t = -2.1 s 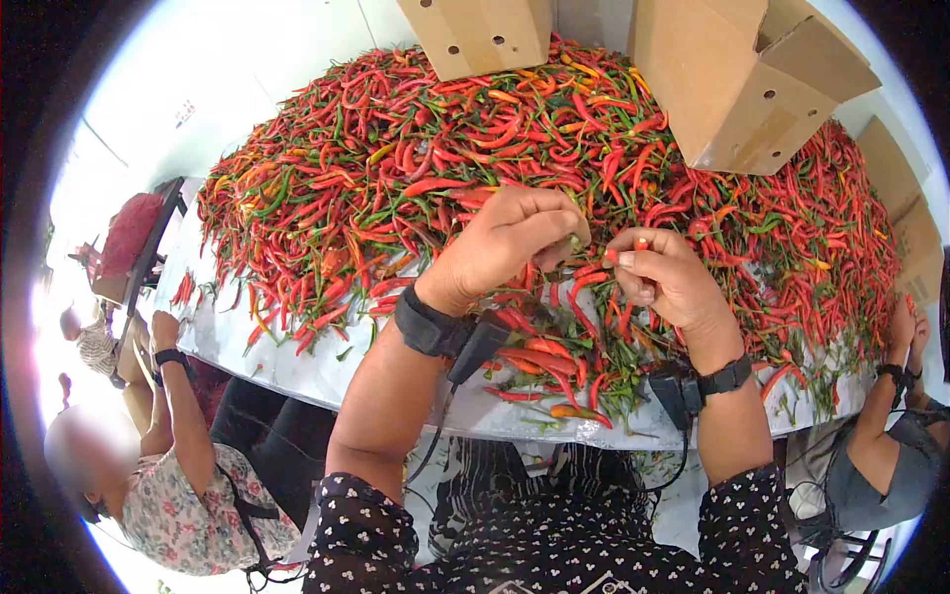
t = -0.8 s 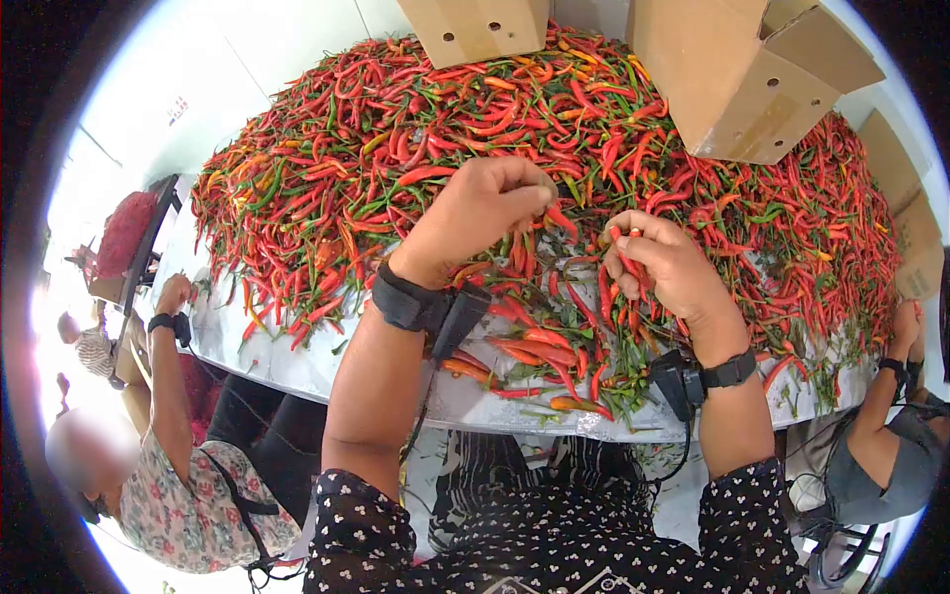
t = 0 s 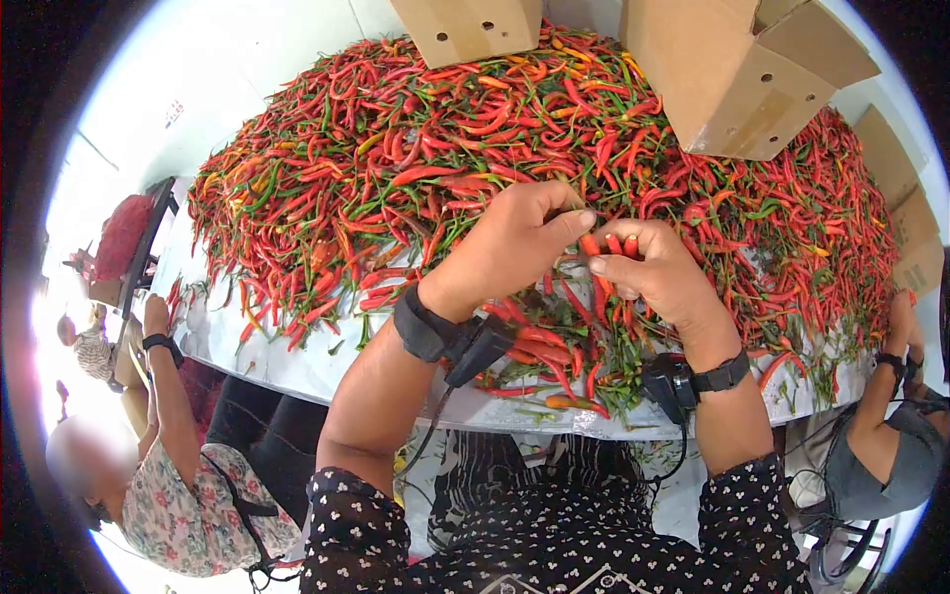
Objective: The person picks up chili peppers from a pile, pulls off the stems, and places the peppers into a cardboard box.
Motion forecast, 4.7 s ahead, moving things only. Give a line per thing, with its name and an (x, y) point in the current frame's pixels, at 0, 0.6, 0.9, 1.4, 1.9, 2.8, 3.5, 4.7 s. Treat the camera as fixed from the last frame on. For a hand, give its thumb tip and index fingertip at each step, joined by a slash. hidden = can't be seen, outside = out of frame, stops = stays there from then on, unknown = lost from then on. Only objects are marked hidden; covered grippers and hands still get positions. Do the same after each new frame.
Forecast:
bunch of red chili peppers: (620, 247) (630, 240) (635, 238) (653, 236) (643, 238) (637, 232) (633, 233) (642, 257)
left hand: (588, 217)/(577, 228) (542, 210)/(520, 218) (548, 257)/(546, 232) (528, 255)/(554, 242) (530, 264)/(544, 243) (592, 246)/(589, 211) (596, 220)/(582, 226) (579, 195)/(587, 205)
right hand: (592, 267)/(593, 266) (622, 222)/(616, 232) (631, 216)/(623, 225) (649, 204)/(638, 220) (640, 209)/(627, 223) (605, 234)/(600, 231) (603, 241)/(597, 236) (615, 225)/(619, 239)

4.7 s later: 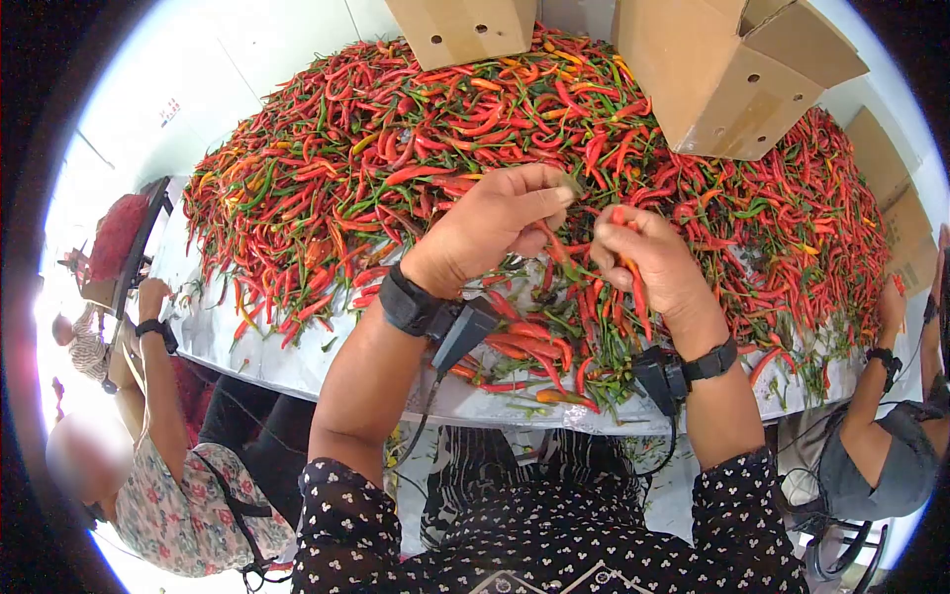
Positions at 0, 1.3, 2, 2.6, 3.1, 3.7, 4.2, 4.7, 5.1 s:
bunch of red chili peppers: (629, 252) (646, 261) (653, 258) (654, 228) (633, 245) (649, 234) (626, 224) stops
left hand: (567, 192)/(575, 202) (591, 248)/(592, 245) (615, 290)/(631, 268) (594, 236)/(604, 242) (589, 259)/(602, 254) (569, 279)/(584, 263) (587, 206)/(568, 216) (588, 203)/(576, 216) (589, 192)/(580, 221)
right hand: (603, 221)/(607, 235) (627, 197)/(615, 199) (650, 180)/(650, 202) (662, 193)/(655, 202) (625, 202)/(616, 218) (649, 195)/(645, 193) (591, 230)/(594, 240) (593, 229)/(594, 231) (598, 237)/(587, 230)

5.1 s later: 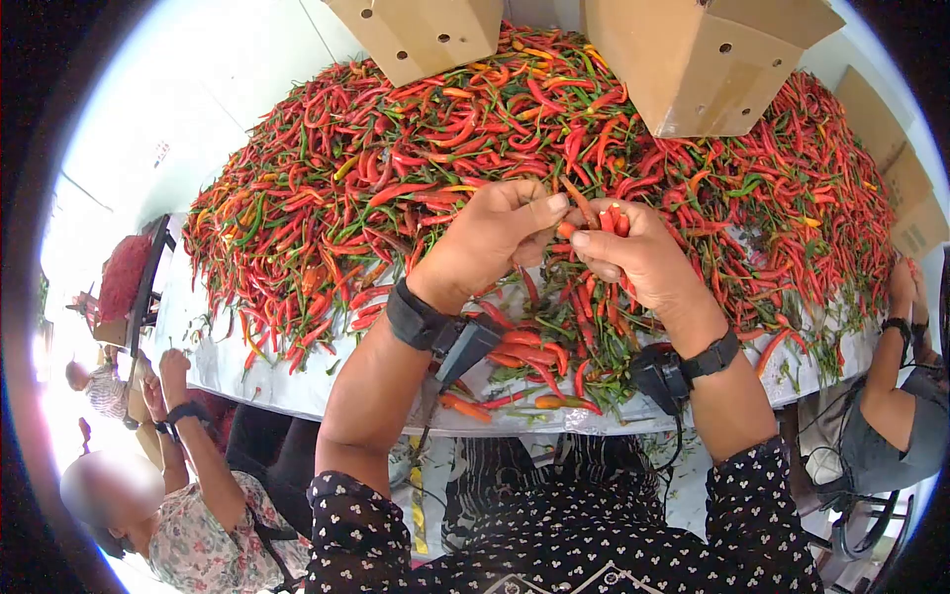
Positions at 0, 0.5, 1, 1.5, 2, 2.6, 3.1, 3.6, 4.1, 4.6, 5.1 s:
bunch of red chili peppers: (612, 226) (624, 226) (620, 232) (619, 234) (617, 233) (618, 227) (643, 215) (617, 231) (613, 234) (603, 239) (597, 240)
left hand: (561, 193)/(557, 224) (487, 196)/(483, 177) (497, 232)/(508, 201) (539, 213)/(553, 191) (572, 237)/(583, 205) (565, 235)/(559, 228) (559, 205)/(564, 222) (544, 215)/(560, 209) (558, 277)/(581, 284) (553, 201)/(557, 220) (545, 212)/(533, 208)
right hand: (576, 239)/(566, 232) (606, 201)/(599, 196) (597, 206)/(597, 203) (593, 212)/(586, 208) (579, 217)/(579, 216) (591, 198)/(595, 209) (638, 174)/(634, 180) (604, 197)/(595, 203) (592, 204)/(584, 197) (573, 228)/(564, 224) (569, 233)/(561, 232)

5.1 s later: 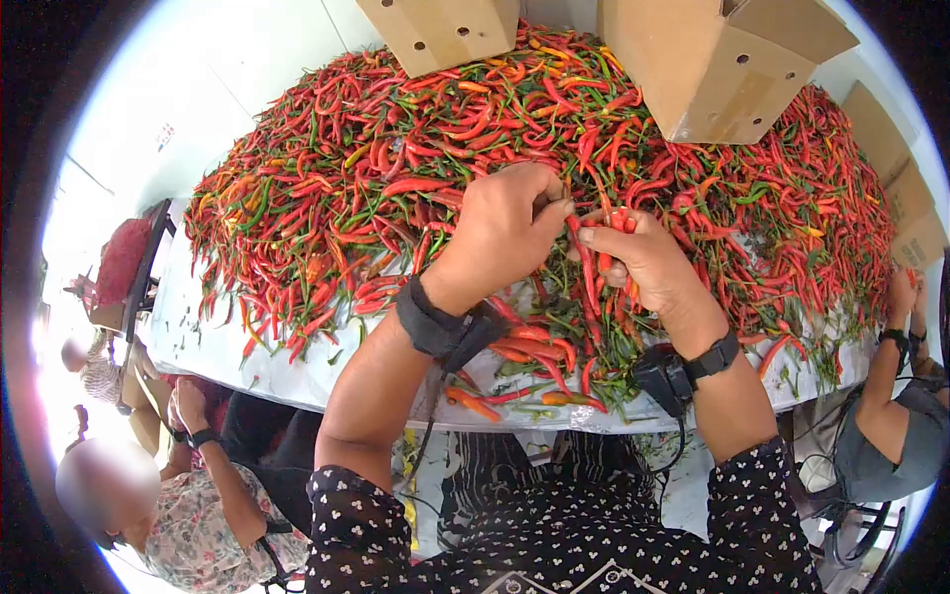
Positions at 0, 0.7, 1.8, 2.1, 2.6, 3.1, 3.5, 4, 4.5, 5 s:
bunch of red chili peppers: (612, 238) (638, 225) (626, 239) (626, 239) (623, 243) (631, 245) (635, 235) (635, 233) (625, 237) (623, 235)
left hand: (562, 208)/(549, 203) (511, 251)/(509, 234) (577, 233)/(581, 207) (569, 221)/(580, 206) (569, 223)/(571, 214) (564, 245)/(567, 245) (521, 238)/(520, 229) (496, 263)/(479, 241) (557, 220)/(549, 203) (565, 230)/(562, 221)
right hand: (585, 230)/(575, 229) (639, 187)/(623, 193) (609, 204)/(604, 200) (610, 207)/(605, 200) (605, 214)/(599, 212) (610, 221)/(596, 224) (626, 200)/(606, 198) (629, 199)/(604, 197) (617, 205)/(594, 200) (600, 210)/(593, 207)

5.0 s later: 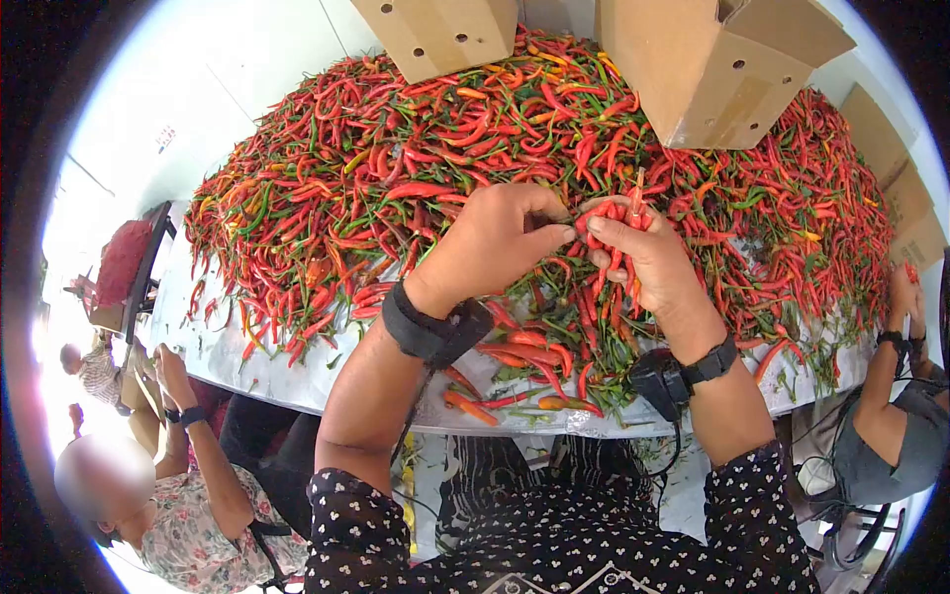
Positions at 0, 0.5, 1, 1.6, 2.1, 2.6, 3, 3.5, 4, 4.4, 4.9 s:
bunch of red chili peppers: (619, 241) (627, 236) (816, 134) hidden hidden hidden hidden hidden hidden hidden hidden
red chili pepper: hidden hidden hidden hidden hidden hidden (475, 269) (570, 286) (571, 331) (559, 334) (579, 285)
left hand: (562, 236)/(558, 227) (576, 236)/(570, 238) (540, 181)/(538, 185) (516, 184)/(511, 203) (415, 335)/(413, 308) (457, 289)/(463, 269) (492, 244)/(490, 235) (565, 234)/(556, 251) (390, 317)/(370, 305) (411, 354)/(409, 309) (432, 321)/(440, 304)
right hand: (596, 216)/(589, 213) (609, 212)/(595, 209) (823, 82)/(808, 77) unknown

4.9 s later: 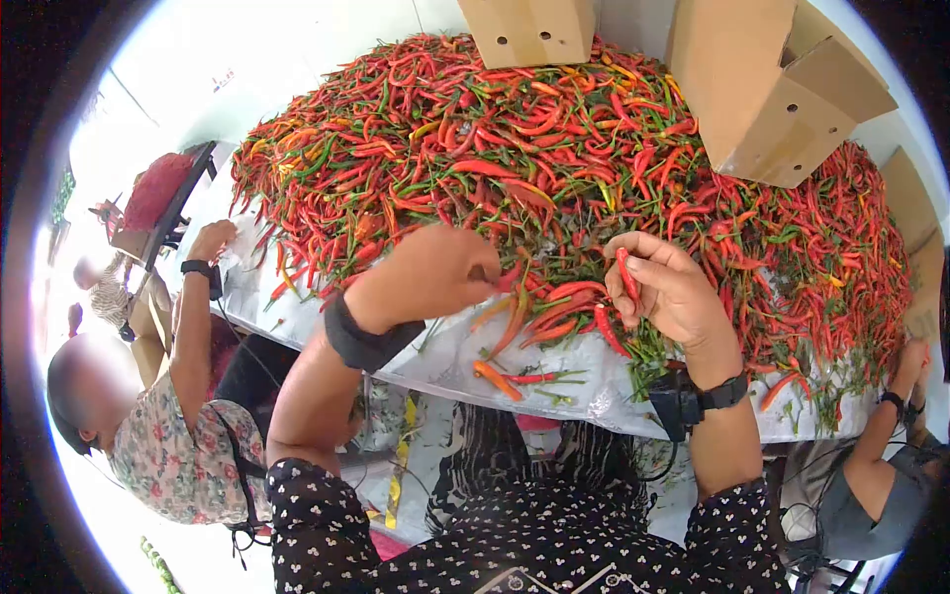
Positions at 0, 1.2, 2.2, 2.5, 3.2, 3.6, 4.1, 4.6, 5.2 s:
red chili pepper: (626, 276) (648, 286) (646, 270) hidden hidden hidden hidden hidden hidden
orange chili pepper: (497, 380) (497, 380) (497, 380) (479, 371) (497, 376) stops
small red chili pepper: hidden hidden hidden hidden hidden hidden hidden (588, 306) (613, 224)
left hand: (481, 287)/(491, 273) (581, 228)/(589, 226) (539, 206)/(548, 207) (499, 167)/(508, 169) (515, 219)/(509, 209) (593, 168)/(612, 196) (611, 212)/(626, 225) (571, 292)/(578, 274) (593, 243)/(586, 235)
right hand: (634, 258)/(611, 250) (634, 250)/(627, 251) (614, 280)/(613, 272) (505, 409)/(487, 394) (583, 301)/(576, 290) (614, 238)/(602, 235) (592, 254)/(594, 251) (629, 224)/(623, 234) (628, 230)/(623, 230)

